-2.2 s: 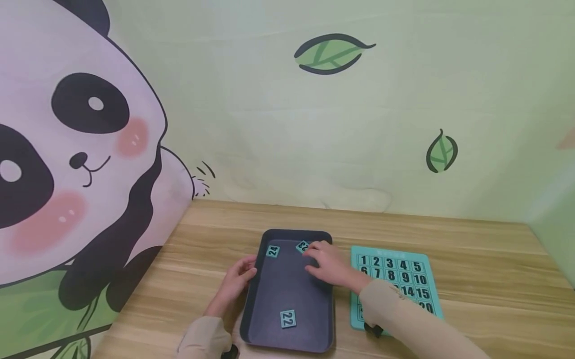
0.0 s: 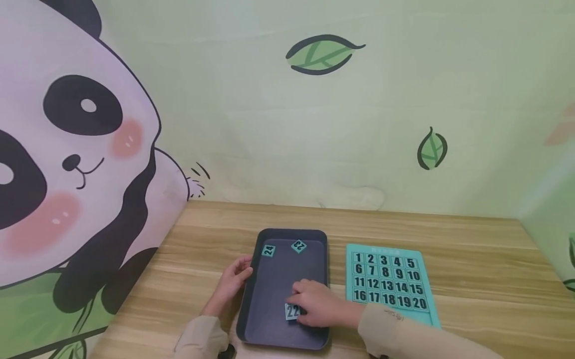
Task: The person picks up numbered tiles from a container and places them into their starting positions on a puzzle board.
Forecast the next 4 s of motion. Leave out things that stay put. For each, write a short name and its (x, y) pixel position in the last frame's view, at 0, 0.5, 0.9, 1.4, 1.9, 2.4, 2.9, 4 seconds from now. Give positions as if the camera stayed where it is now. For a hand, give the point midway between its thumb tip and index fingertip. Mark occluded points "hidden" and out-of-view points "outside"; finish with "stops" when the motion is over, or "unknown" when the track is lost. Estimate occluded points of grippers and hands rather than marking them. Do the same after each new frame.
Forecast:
teal number 22 tile: (293, 311) (325, 301) (359, 301) (377, 311) stops
right hand: (287, 299) (318, 292) (348, 292) (365, 301) (364, 302) (357, 298) (328, 262) (290, 248)

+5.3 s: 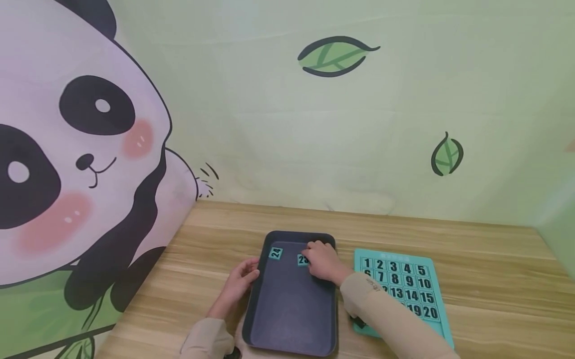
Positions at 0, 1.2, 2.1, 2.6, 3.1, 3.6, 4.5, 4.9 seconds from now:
teal number 23 tile: (304, 260) (346, 280) (397, 314) (400, 324) stops
right hand: (301, 252) (340, 273) (386, 303) (391, 312) (383, 308) (339, 277) (277, 261) (274, 266)

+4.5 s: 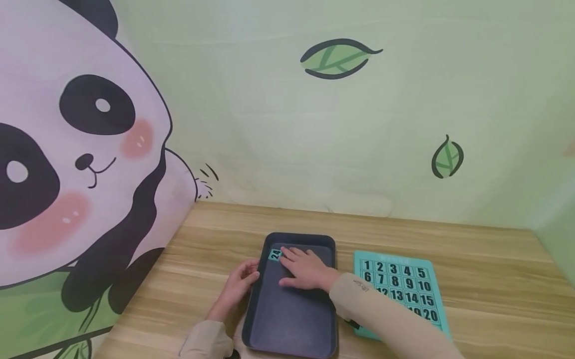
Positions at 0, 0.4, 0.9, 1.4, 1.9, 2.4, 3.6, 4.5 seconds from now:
teal number 24 tile: (275, 255) (276, 256) (285, 268) (285, 271) (285, 278) (292, 284) (377, 305) (418, 326)
right hand: (277, 262) (274, 268) (282, 268) (283, 268) (284, 270) (291, 275) (367, 294) (405, 315)

